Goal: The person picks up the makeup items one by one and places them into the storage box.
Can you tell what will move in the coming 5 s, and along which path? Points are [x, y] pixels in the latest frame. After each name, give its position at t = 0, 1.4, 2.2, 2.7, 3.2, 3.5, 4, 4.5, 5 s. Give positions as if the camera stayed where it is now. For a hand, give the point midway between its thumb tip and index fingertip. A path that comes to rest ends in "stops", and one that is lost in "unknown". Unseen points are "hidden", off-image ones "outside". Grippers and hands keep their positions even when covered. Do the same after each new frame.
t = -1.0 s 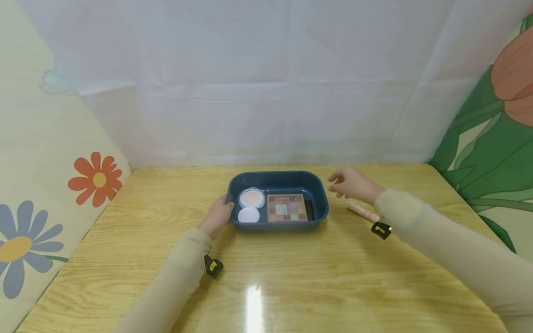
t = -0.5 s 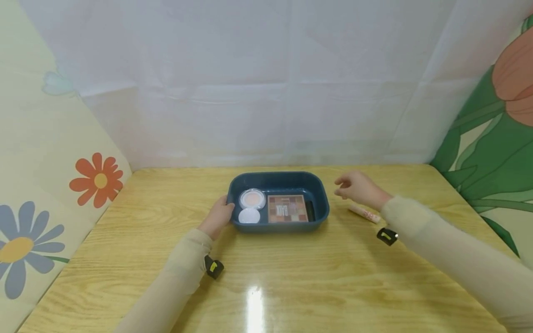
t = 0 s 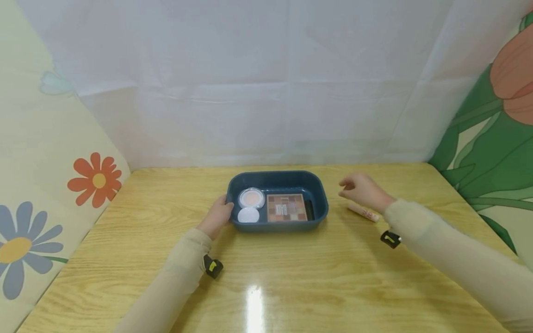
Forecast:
right hand: [342, 190] [355, 197] [358, 204] [361, 211] [359, 214] [358, 213] [361, 211] stops

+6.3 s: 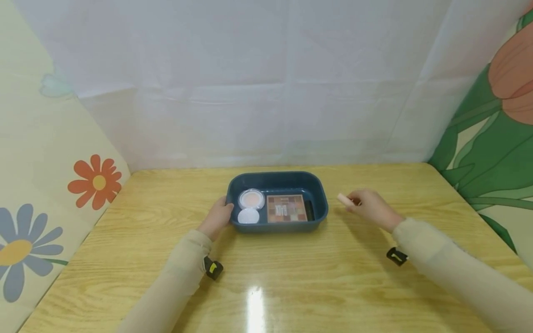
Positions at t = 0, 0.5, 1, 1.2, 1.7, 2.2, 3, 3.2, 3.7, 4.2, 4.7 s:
beige concealer tube: [351, 204] [346, 202] [341, 199] [339, 199] [336, 197] [328, 193] [316, 191] [315, 190] [311, 184] [304, 181] [300, 181]
right hand: [350, 209] [343, 203] [337, 200] [336, 200] [333, 200] [327, 195] [314, 196] [312, 194] [308, 188] [301, 183] [296, 184]

